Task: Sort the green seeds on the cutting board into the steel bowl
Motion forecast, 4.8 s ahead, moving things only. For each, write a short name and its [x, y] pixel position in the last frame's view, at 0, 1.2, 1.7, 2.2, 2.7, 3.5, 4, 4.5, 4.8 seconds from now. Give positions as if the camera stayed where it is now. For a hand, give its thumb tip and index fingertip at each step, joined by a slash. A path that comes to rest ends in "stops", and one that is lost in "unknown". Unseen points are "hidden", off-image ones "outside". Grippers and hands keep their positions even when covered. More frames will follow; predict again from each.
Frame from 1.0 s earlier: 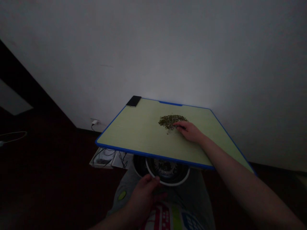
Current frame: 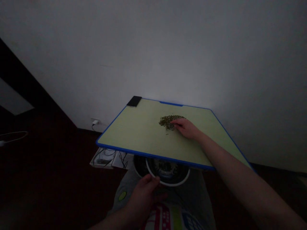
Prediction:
clear plastic scraper: [170, 126] [172, 129] [172, 135] [170, 148] [172, 155] [180, 155] [180, 154] [181, 154] [185, 147]
steel bowl with pale grains: [167, 170] [168, 170] [167, 170] [167, 170] [167, 170] [181, 171] [187, 174] [184, 173] [183, 175]
left hand: [160, 176]/[160, 177] [160, 176]/[160, 177] [160, 176]/[160, 177] [160, 177]/[160, 177] [160, 177]/[160, 178] [171, 175]/[172, 174] [179, 174]/[180, 175] [173, 174]/[175, 177] [150, 186]/[151, 188]
right hand: [175, 125]/[169, 124] [177, 128]/[171, 126] [176, 133]/[170, 130] [175, 145]/[168, 142] [176, 151]/[170, 148] [184, 153]/[178, 149] [185, 152]/[179, 147] [186, 151]/[180, 147] [188, 144]/[183, 140]

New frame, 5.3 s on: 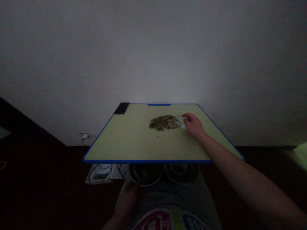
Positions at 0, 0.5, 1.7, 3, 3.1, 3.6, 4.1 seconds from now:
clear plastic scraper: [180, 121] [181, 126] [179, 126] [178, 127] stops
steel bowl with green seeds: [143, 174] [140, 175] [152, 180] stops
right hand: [184, 119]/[181, 117] [186, 126]/[182, 125] [184, 126]/[180, 124] stops

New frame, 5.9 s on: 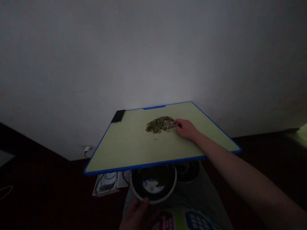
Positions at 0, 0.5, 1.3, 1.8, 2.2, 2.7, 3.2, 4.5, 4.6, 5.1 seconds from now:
left hand: [147, 194]/[144, 188] [147, 196]/[144, 190] [148, 196]/[144, 189] [148, 196]/[145, 194] [149, 197]/[145, 195] [148, 197]/[146, 192] [147, 196]/[146, 196] [148, 197]/[146, 192] [148, 197]/[146, 190] [148, 196]/[146, 189]

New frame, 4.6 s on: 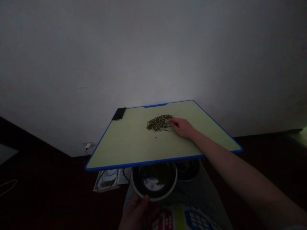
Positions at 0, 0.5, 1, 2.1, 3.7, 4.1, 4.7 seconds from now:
clear plastic scraper: [169, 123] [169, 125] [169, 127] [184, 117] [176, 127] [173, 129] [169, 129]
right hand: [172, 124]/[169, 122] [172, 125]/[168, 122] [171, 124]/[167, 123] [187, 114]/[185, 113] [181, 127]/[178, 128] [177, 129]/[174, 130] [173, 129]/[170, 130]

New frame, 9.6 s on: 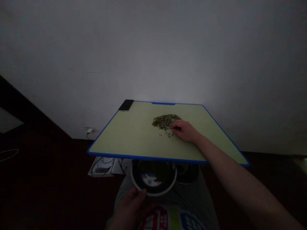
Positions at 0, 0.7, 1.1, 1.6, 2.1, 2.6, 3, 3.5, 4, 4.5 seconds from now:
clear plastic scraper: [170, 130] [168, 132] [163, 134] [168, 116] [167, 126] stops
right hand: [174, 130]/[171, 130] [170, 133]/[169, 132] [166, 136]/[164, 135] [169, 116]/[168, 114] [169, 126]/[168, 126] [171, 128]/[170, 128] [173, 127]/[172, 127] [173, 127]/[172, 127] [171, 127]/[171, 127] [170, 126]/[170, 126]

